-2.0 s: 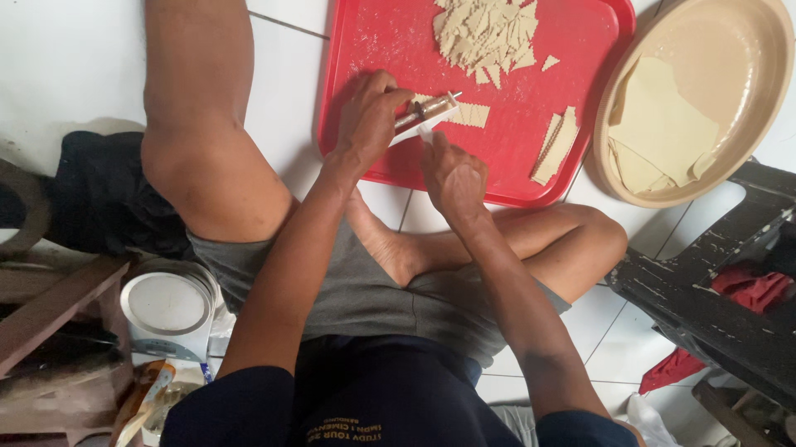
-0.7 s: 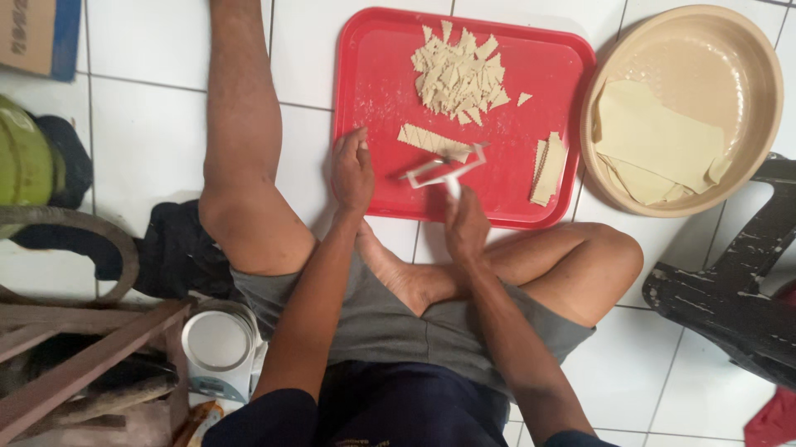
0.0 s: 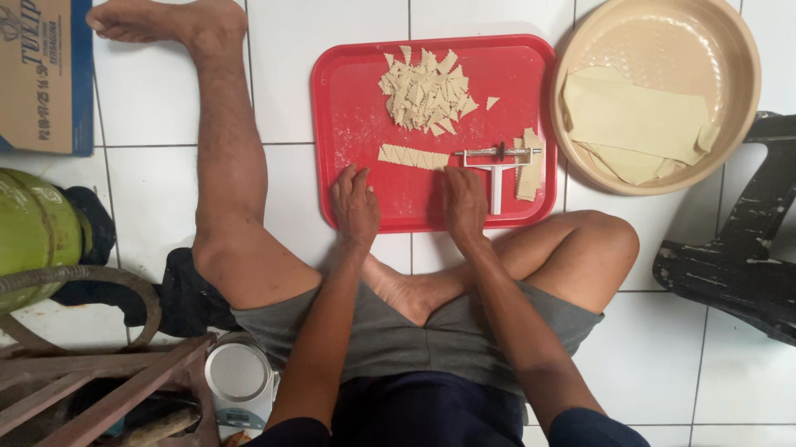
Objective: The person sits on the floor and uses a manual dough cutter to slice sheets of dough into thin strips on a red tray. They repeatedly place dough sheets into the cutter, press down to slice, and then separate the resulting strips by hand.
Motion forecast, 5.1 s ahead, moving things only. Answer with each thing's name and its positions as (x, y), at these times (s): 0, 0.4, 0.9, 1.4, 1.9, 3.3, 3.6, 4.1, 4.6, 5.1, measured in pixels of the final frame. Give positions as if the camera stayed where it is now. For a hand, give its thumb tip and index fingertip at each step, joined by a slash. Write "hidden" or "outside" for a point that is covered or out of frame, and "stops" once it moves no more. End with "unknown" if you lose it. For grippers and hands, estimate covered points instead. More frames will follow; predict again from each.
scored dough strip with zigzag edges: (413, 158) (409, 155) (433, 162) (434, 171) (439, 165) (445, 167) (432, 162) (441, 167) (433, 156) (440, 161)
left hand: (369, 188)/(368, 168) (393, 160)/(384, 139) (413, 166)/(397, 140) (428, 163)/(421, 138) (440, 147)/(433, 137) (438, 165)/(435, 160) (430, 150)/(425, 145) (438, 152)/(429, 143) (425, 153)/(425, 142) (432, 148)/(430, 141)
right hand: (447, 181)/(446, 168) (436, 168)/(442, 157) (446, 168)/(446, 162) (433, 169)/(432, 163) (439, 157)/(437, 155) (454, 144)/(440, 145) (432, 163)/(430, 160) (448, 154)/(433, 152) (433, 167)/(427, 161) (443, 152)/(435, 151)

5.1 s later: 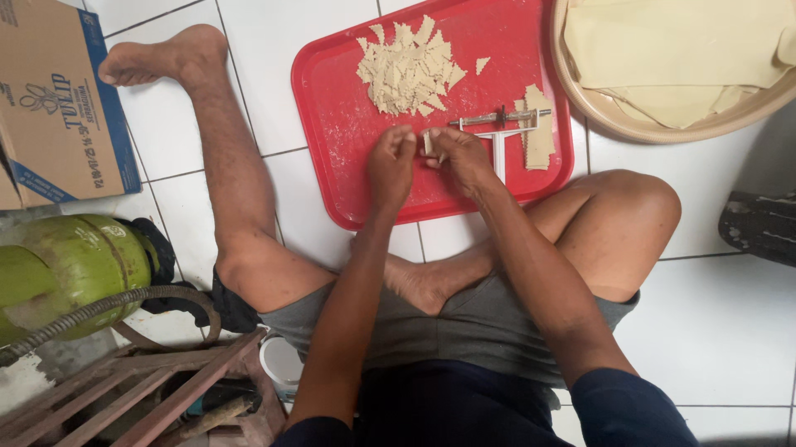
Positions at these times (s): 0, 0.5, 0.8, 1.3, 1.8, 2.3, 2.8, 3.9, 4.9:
left hand: (410, 135)/(409, 126) (411, 147)/(411, 141) (408, 145)/(408, 139) (384, 102)/(373, 80) (417, 148)/(413, 141) (410, 139)/(408, 134) (412, 132)/(411, 125) (409, 121)/(411, 115) (422, 133)/(422, 131)
right hand: (431, 132)/(425, 132) (429, 140)/(422, 137) (417, 148)/(419, 146) (425, 140)/(428, 143) (426, 139)/(420, 142) (420, 150)/(418, 147) (432, 140)/(425, 133) (434, 141)/(428, 130) (441, 130)/(431, 129)

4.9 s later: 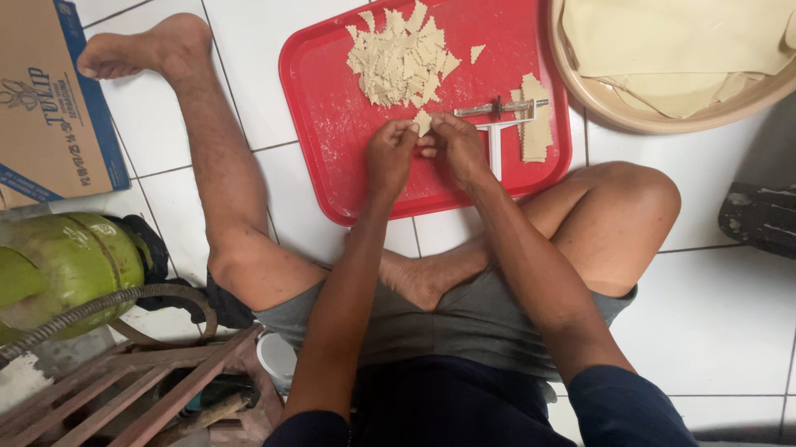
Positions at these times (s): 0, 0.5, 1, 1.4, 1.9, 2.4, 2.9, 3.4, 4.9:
white-handled rolling dough cutter: (495, 123) (495, 123) (495, 123) (495, 123) (495, 123) (471, 133) (444, 150) (444, 150) (455, 147)
long dough strip with zigzag edges: (535, 122) (535, 122) (535, 122) (535, 122) (535, 122) (535, 122) (535, 122) (518, 101) (387, 144)
left hand: (415, 126)/(415, 123) (403, 100)/(401, 95) (393, 131)/(396, 115) (401, 126)/(403, 125) (399, 132)/(399, 121) (404, 149)/(391, 124) (414, 157)/(412, 136) (414, 159)/(411, 138) (391, 150)/(385, 133)
right hand: (435, 121)/(425, 120) (429, 125)/(427, 125) (440, 110)/(436, 109) (366, 200)/(378, 194) (461, 160)/(462, 157) (470, 170)/(484, 165) (522, 111)/(530, 91) (524, 111)/(536, 102) (456, 174)/(469, 170)

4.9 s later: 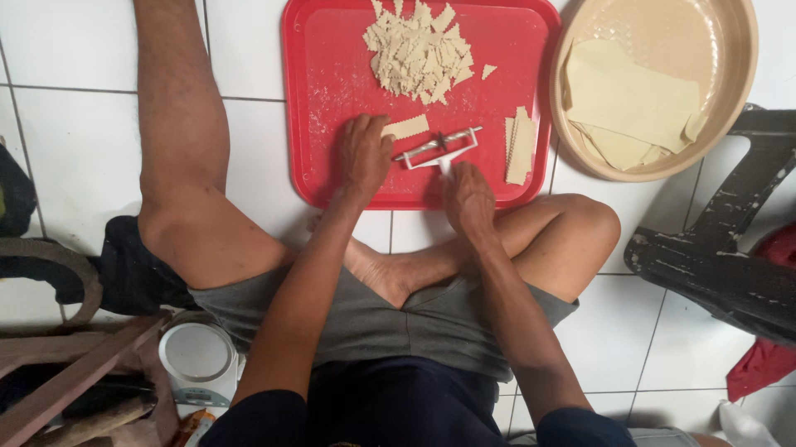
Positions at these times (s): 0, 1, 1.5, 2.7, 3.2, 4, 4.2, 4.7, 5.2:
white-handled rolling dough cutter: (442, 153) (438, 149) (422, 130) (446, 171) (419, 130) (420, 168) (422, 178) (411, 135) (423, 155)
left hand: (390, 139)/(389, 120) (396, 143)/(395, 121) (390, 135)/(403, 123) (398, 139)/(399, 121) (365, 139)/(378, 119) (390, 151)/(405, 136) (379, 157)/(390, 135) (386, 146)/(391, 129) (395, 148)/(393, 131)
right hand: (442, 178)/(453, 178) (440, 170)/(448, 168) (421, 149)/(429, 154) (448, 193)/(455, 192) (420, 149)/(424, 158) (416, 187)/(421, 196) (420, 199)/(429, 206) (410, 156)/(421, 158) (425, 178)/(433, 180)

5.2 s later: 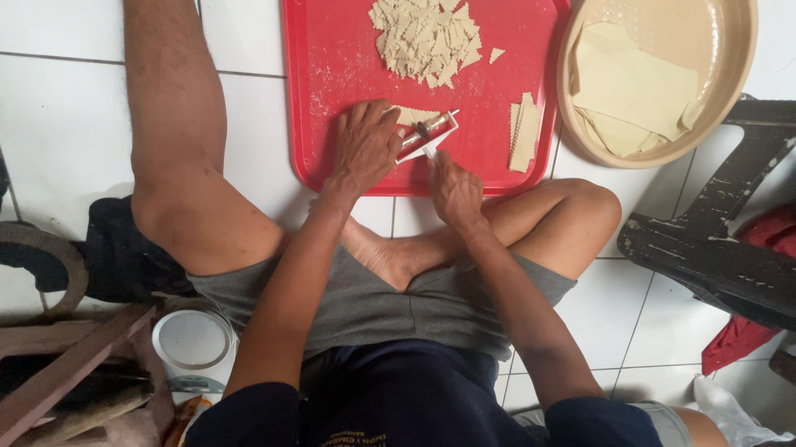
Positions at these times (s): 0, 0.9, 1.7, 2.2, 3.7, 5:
white-handled rolling dough cutter: (427, 140) (410, 118) (415, 168) (404, 125) (396, 128) (387, 125)
left hand: (401, 132)/(399, 114) (368, 128)/(374, 105) (379, 147)/(389, 122) (372, 138)/(384, 117) (358, 133)/(369, 119) (364, 133)/(373, 122)
right hand: (429, 164)/(437, 166) (413, 140)/(417, 148) (415, 191)/(421, 196) (408, 147)/(420, 153) (397, 152)/(402, 161) (391, 148)/(400, 152)

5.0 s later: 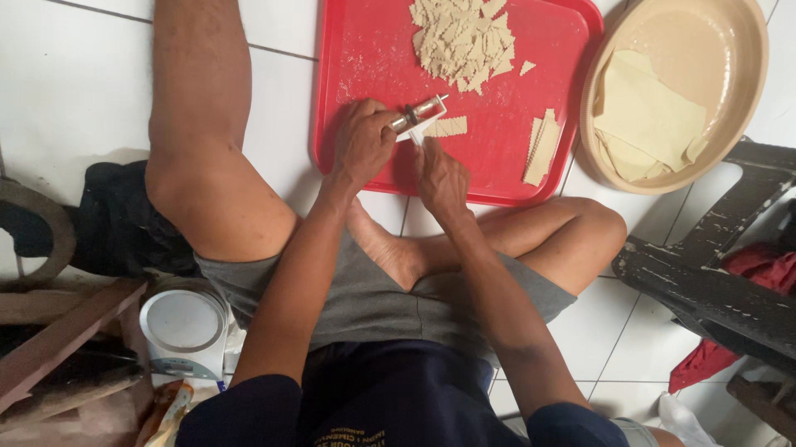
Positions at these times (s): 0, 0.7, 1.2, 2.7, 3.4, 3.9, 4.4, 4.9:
white-handled rolling dough cutter: (415, 123) (430, 177) (409, 132) (401, 124) (423, 177) (422, 185) (537, 138) (543, 143)
long dough strip with zigzag edges: (434, 128) (432, 127) (434, 127) (432, 125) (438, 144) (436, 140) (430, 154) (466, 172)
left hand: (391, 128)/(401, 117) (405, 140)/(401, 118) (368, 115)/(374, 106) (361, 107)/(374, 89) (393, 145)/(404, 127) (434, 141)/(427, 130) (434, 155)/(426, 145) (476, 169)/(472, 162)
right hand: (418, 147)/(424, 151) (435, 202)/(439, 200) (412, 157)/(419, 162) (405, 148)/(413, 151) (428, 203)/(434, 191) (431, 212)/(436, 200) (531, 160)/(535, 156) (504, 148)/(459, 143)

